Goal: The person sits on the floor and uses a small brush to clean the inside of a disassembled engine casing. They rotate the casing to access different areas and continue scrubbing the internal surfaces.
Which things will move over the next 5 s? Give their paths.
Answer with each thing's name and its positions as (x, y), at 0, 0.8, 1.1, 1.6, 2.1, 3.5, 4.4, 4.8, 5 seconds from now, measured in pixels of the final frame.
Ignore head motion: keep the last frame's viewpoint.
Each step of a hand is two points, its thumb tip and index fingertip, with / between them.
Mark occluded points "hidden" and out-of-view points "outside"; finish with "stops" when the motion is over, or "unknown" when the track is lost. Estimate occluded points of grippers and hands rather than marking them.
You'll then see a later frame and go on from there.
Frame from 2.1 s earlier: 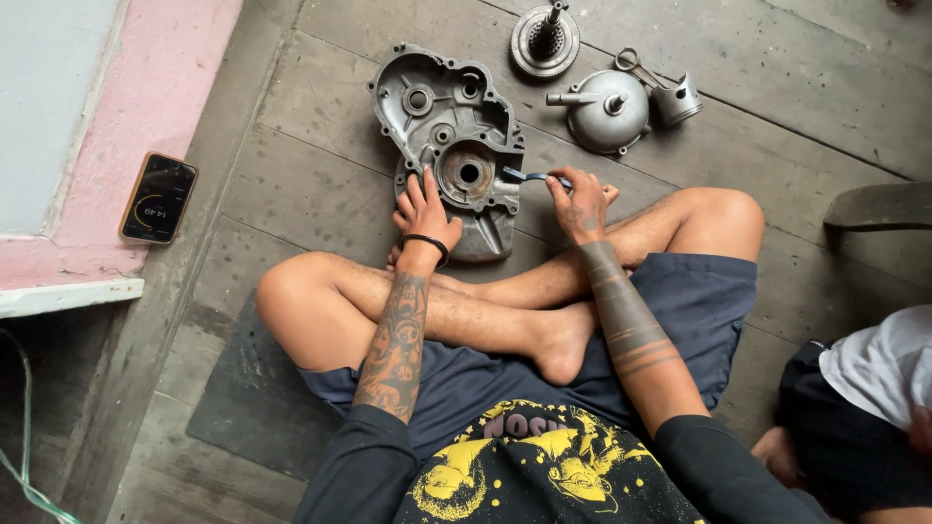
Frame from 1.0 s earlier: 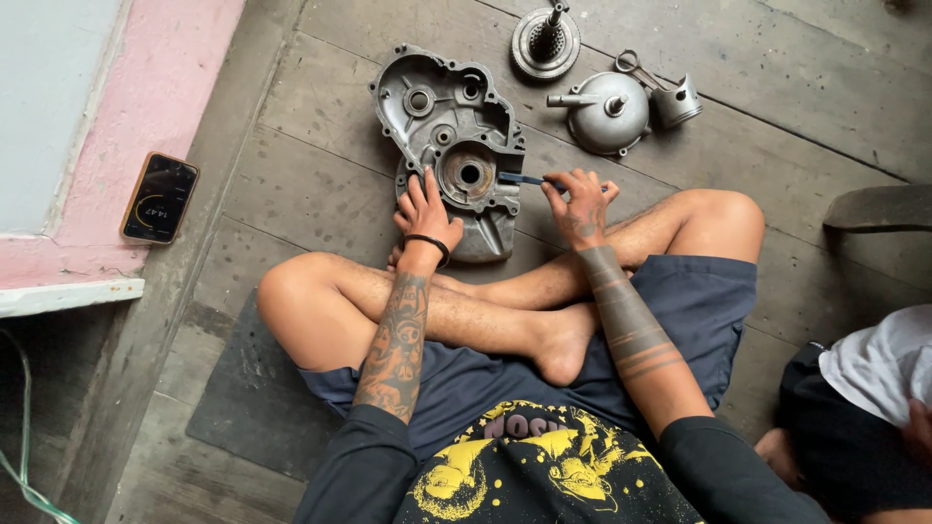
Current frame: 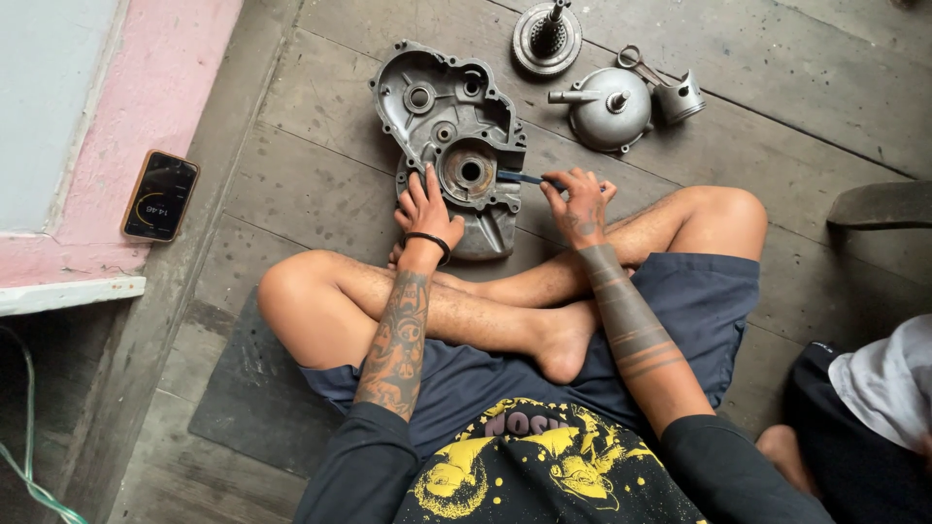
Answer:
small blue brush: (532, 179) (533, 181) (538, 179) (531, 183) (547, 179) (546, 176) (553, 156) stops
right hand: (540, 185)/(541, 180) (544, 188)/(543, 183) (549, 184)/(548, 180) (540, 189)/(540, 183) (559, 185)/(558, 179) (561, 177)/(557, 175) (575, 158)/(575, 152) (563, 163)/(564, 159) (567, 161)/(567, 158)

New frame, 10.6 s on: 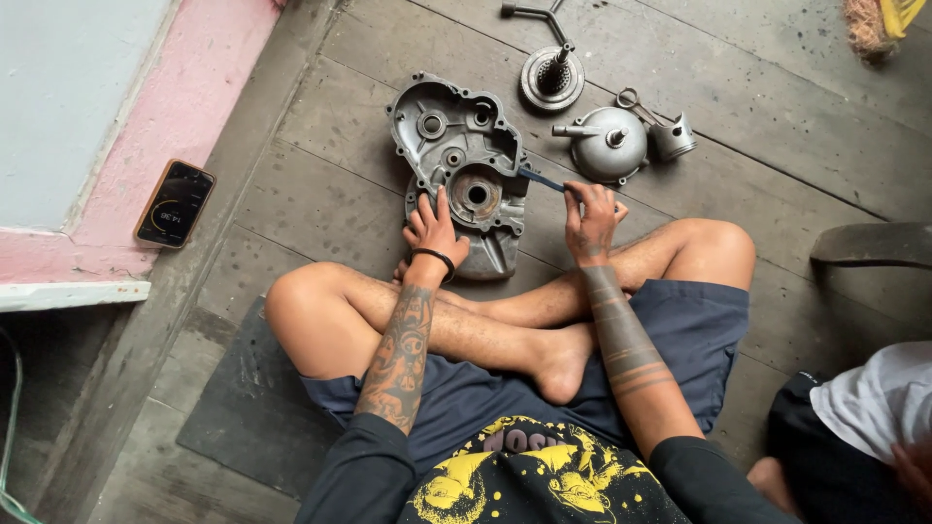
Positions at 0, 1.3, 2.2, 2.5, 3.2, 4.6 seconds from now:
small blue brush: (550, 183) (552, 184) (558, 173) (539, 188) (545, 198) (534, 197)
left hand: (464, 241)/(439, 189) outside (463, 223)/(423, 184) (467, 229)/(430, 185) (468, 231)/(432, 184) (472, 229)/(440, 182)
right hand: (563, 188)/(564, 184) (567, 194)/(566, 185) (573, 181)/(572, 176) (551, 190)/(552, 187) (555, 200)/(557, 196) (547, 197)/(548, 195)

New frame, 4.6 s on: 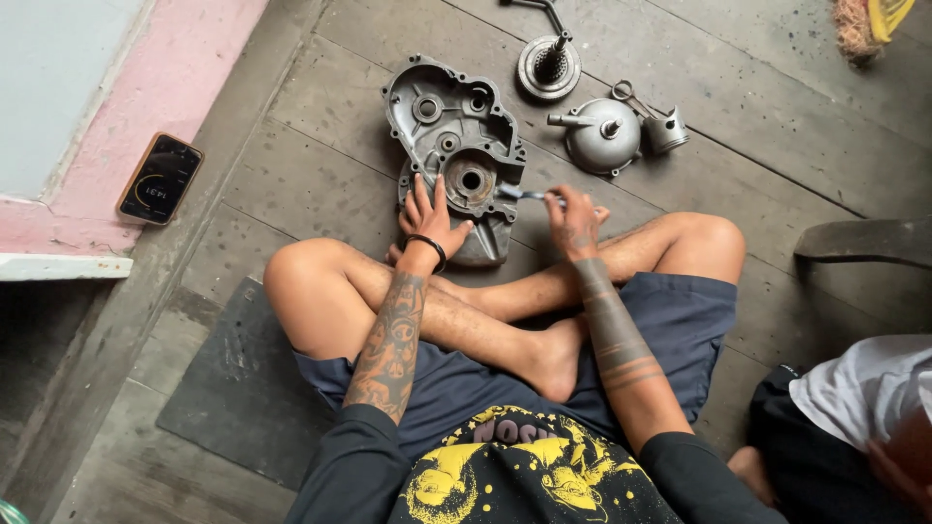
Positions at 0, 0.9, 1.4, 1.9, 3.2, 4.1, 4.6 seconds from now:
small blue brush: (533, 195) (555, 168) (528, 165) (476, 151) (562, 198) (527, 183) (497, 201)
left hand: (469, 225)/(439, 176) (468, 226)/(440, 177) (468, 227)/(442, 179) (457, 221)/(425, 173) (445, 217)/(422, 171) (428, 210)/(397, 182) (432, 213)/(400, 183)
right hand: (546, 196)/(547, 194) (564, 172)/(568, 170) (537, 163)/(545, 165) (487, 147)/(492, 143) (577, 201)/(579, 198) (517, 190)/(516, 192) (477, 197)/(480, 188)

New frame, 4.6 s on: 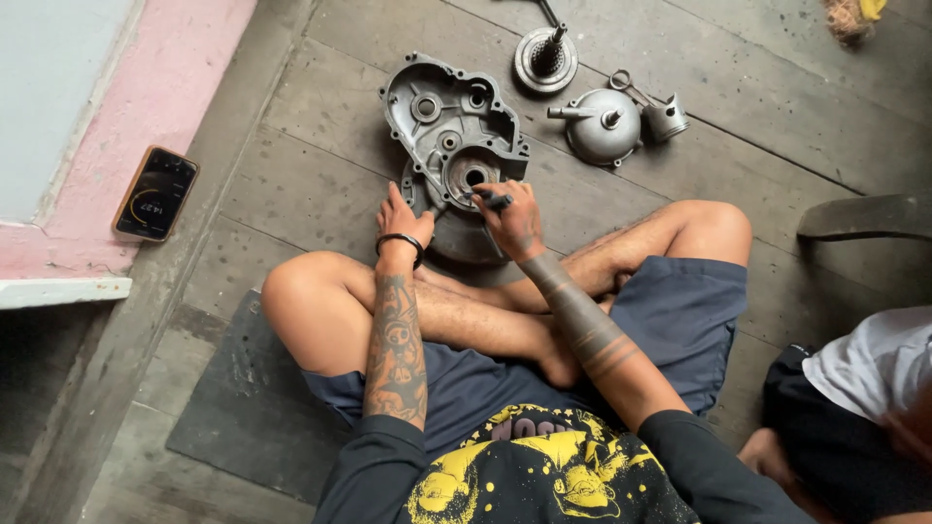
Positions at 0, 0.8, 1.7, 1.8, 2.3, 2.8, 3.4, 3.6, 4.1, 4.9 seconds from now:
small blue brush: (492, 201) (608, 189) (584, 190) (584, 190) (532, 200) (543, 191) (538, 196) (535, 199) (538, 200) (546, 205)
left hand: (426, 214)/(392, 185) (444, 209)/(426, 160) (479, 207)/(476, 178) (476, 207)/(472, 179) (447, 206)/(415, 157) (459, 211)/(414, 174) stops
right hand: (471, 198)/(474, 188) (594, 188)/(586, 191) (568, 191)/(565, 194) (569, 191)/(565, 196) (541, 207)/(538, 203) (553, 193)/(557, 194) (548, 196)/(550, 198) (544, 199)/(543, 201) (548, 198)/(546, 200) (552, 203)/(558, 202)

